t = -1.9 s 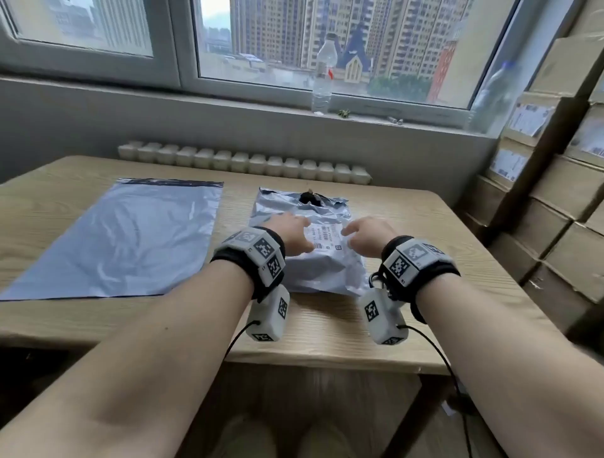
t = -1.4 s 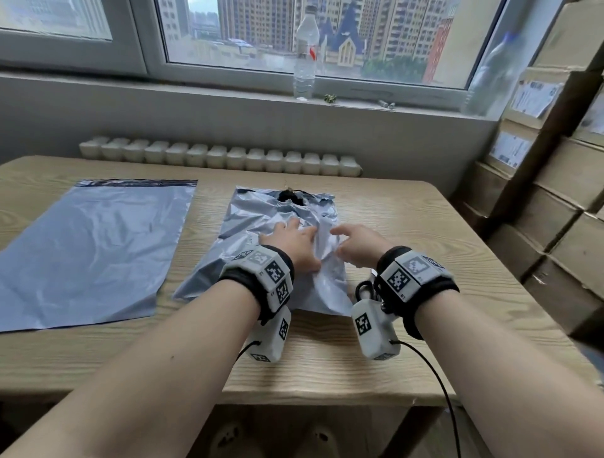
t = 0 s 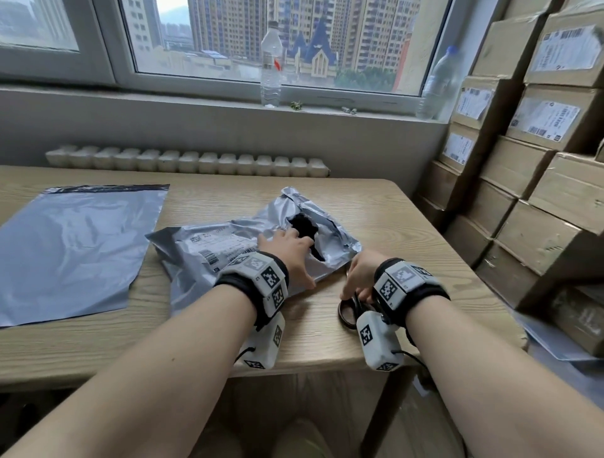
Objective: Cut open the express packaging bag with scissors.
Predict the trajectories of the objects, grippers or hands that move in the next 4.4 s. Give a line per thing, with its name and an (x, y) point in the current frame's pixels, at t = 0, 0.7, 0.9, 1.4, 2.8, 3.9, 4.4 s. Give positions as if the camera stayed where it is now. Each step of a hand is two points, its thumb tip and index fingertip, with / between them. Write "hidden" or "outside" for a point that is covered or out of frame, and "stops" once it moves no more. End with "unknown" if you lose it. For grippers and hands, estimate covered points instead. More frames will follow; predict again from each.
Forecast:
gray mailer bag with shipping label: (253, 246) (255, 250) (253, 247) (252, 255) (244, 257) (218, 253) (222, 254)
black-handled scissors: (352, 306) (366, 315) (366, 314) (386, 302) (385, 276) (332, 263) (341, 281)
left hand: (314, 284)/(309, 246) (291, 281)/(304, 286) (281, 284)/(303, 262) (320, 260)/(321, 247) (313, 284)/(307, 275) (286, 269)/(292, 270) (285, 259)/(289, 258)
right hand: (337, 302)/(347, 286) (355, 307)/(368, 300) (353, 318)/(369, 305) (384, 306)/(391, 295) (385, 293)/(391, 298) (315, 271)/(332, 279) (318, 281)/(346, 311)

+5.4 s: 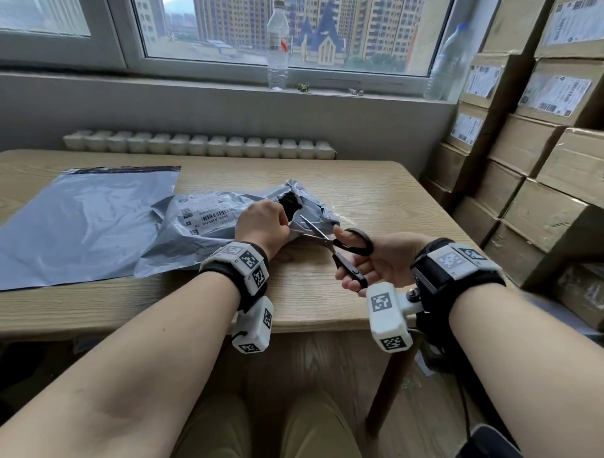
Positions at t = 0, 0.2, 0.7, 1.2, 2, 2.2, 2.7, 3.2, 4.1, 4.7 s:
gray mailer bag with shipping label: (225, 225) (229, 222) (223, 224) (227, 225) (221, 221) (222, 219) (223, 216) (223, 213) (213, 211) (225, 228)
black-handled scissors: (338, 247) (334, 251) (328, 250) (335, 253) (305, 237) (310, 237) (303, 236) (293, 233) (289, 225) (302, 228)
left hand: (285, 221)/(289, 223) (298, 230)/(300, 233) (292, 234)/(296, 237) (294, 228)/(291, 228) (288, 232)/(289, 233) (289, 231)/(289, 230) (279, 230)/(280, 228) (272, 237)/(273, 234) (256, 230)/(247, 220) (273, 216)/(271, 198)
right hand: (329, 230)/(337, 279) (323, 232)/(335, 283) (311, 232)/(330, 268) (319, 238)/(335, 268) (292, 219)/(304, 265) (296, 222)/(310, 253) (291, 217)/(300, 261) (282, 216)/(291, 249) (273, 208)/(284, 240) (289, 211)/(297, 234)

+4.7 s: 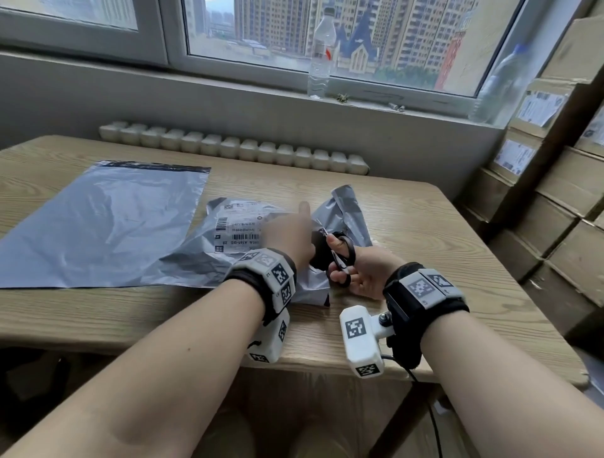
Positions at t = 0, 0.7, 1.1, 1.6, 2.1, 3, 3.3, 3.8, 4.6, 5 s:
gray mailer bag with shipping label: (253, 244) (244, 243) (245, 242) (242, 241) (239, 243) (251, 243) (252, 243) (262, 256) (278, 247) (290, 249)
black-handled scissors: (337, 255) (330, 252) (333, 253) (339, 244) (346, 246) (368, 262) (370, 256) stops
left hand: (306, 237)/(305, 216) (304, 233)/(304, 234) (302, 231)/(308, 230) (298, 230)/(299, 231) (301, 227)/(307, 232) (314, 226)/(316, 216) (303, 220)/(306, 215) (266, 215)/(268, 216) (267, 230)/(248, 211) (280, 234)/(269, 232)
right hand: (325, 235)/(330, 260) (321, 233)/(325, 265) (325, 235)/(334, 273) (332, 231)/(345, 258) (329, 227)/(340, 269) (364, 251)/(372, 249) (359, 241)/(358, 245) (278, 252)/(292, 261) (332, 253)/(331, 248) (317, 240)/(326, 252)

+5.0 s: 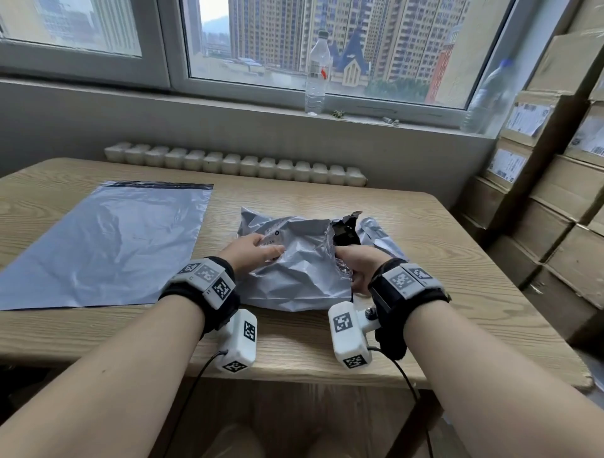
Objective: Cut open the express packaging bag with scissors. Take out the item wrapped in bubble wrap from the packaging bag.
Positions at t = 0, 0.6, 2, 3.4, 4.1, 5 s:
gray mailer bag with shipping label: (294, 263) (307, 260) (283, 244) (263, 243) (285, 270) (266, 256)
bubble-wrapped dark item: hidden (362, 238) (466, 273) stops
left hand: (285, 248)/(273, 246) (279, 282)/(278, 264) (448, 275)/(442, 262) (260, 265)/(264, 268) (258, 302)/(245, 261) (240, 303)/(236, 262)
right hand: (320, 252)/(329, 264) (352, 225)/(359, 224) (509, 268)/(507, 274) (274, 267)/(282, 275) (339, 267)/(327, 251) (249, 274)/(251, 270)

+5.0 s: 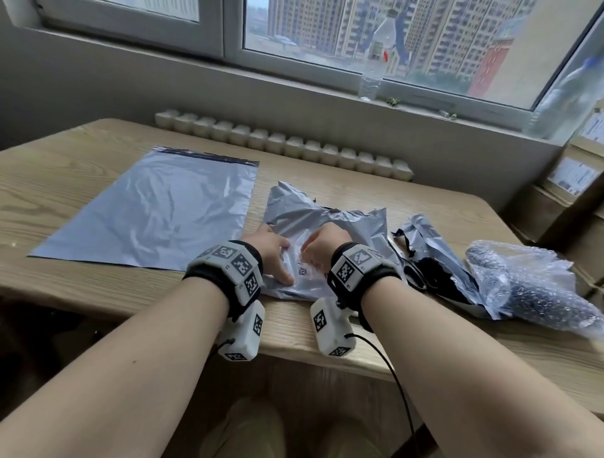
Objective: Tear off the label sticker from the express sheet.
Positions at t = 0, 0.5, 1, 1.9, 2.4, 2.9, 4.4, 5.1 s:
gray mailer bag with shipping label: (321, 241) (316, 242) (317, 242) (315, 264) (315, 257) (313, 260) (306, 259) (305, 259)
left hand: (292, 285)/(286, 243) (288, 289)/(287, 246) (292, 282)/(286, 247) (299, 266)/(297, 260) (294, 284)/(289, 253) (301, 289)/(288, 253) (309, 296)/(289, 240) (306, 299)/(288, 241)
right hand: (301, 257)/(301, 253) (306, 250)/(289, 246) (308, 252)/(302, 252) (338, 296)/(312, 248) (287, 263)/(308, 262) (294, 267)/(307, 265) (298, 262)/(310, 268) (304, 260)/(317, 265)

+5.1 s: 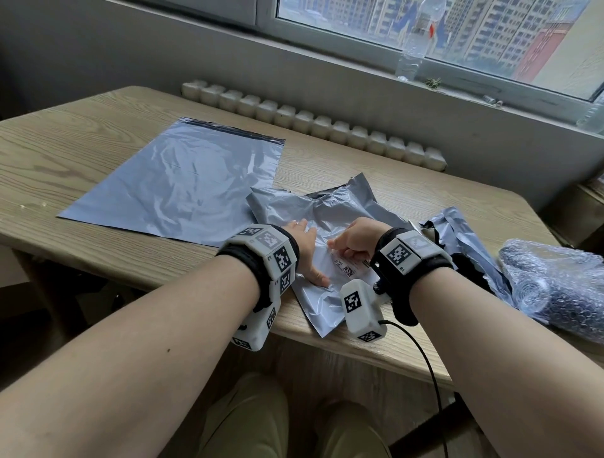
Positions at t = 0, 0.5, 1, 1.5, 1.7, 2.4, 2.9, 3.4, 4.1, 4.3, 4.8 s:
left hand: (326, 284)/(311, 224) (327, 285)/(313, 223) (327, 285)/(313, 224) (326, 285)/(313, 225) (326, 285)/(313, 224) (326, 286)/(313, 224) (329, 288)/(324, 231) (324, 274)/(318, 239) (324, 276)/(324, 229) (326, 279)/(324, 229) (335, 295)/(323, 229)
right hand: (327, 245)/(341, 250) (329, 227)/(335, 246) (324, 253)/(332, 254) (327, 252)/(337, 257) (325, 253)/(337, 257) (329, 250)/(341, 254) (339, 251)/(342, 253) (335, 249)/(343, 247) (338, 246)/(347, 247) (340, 245)/(350, 247) (342, 245)/(356, 252)

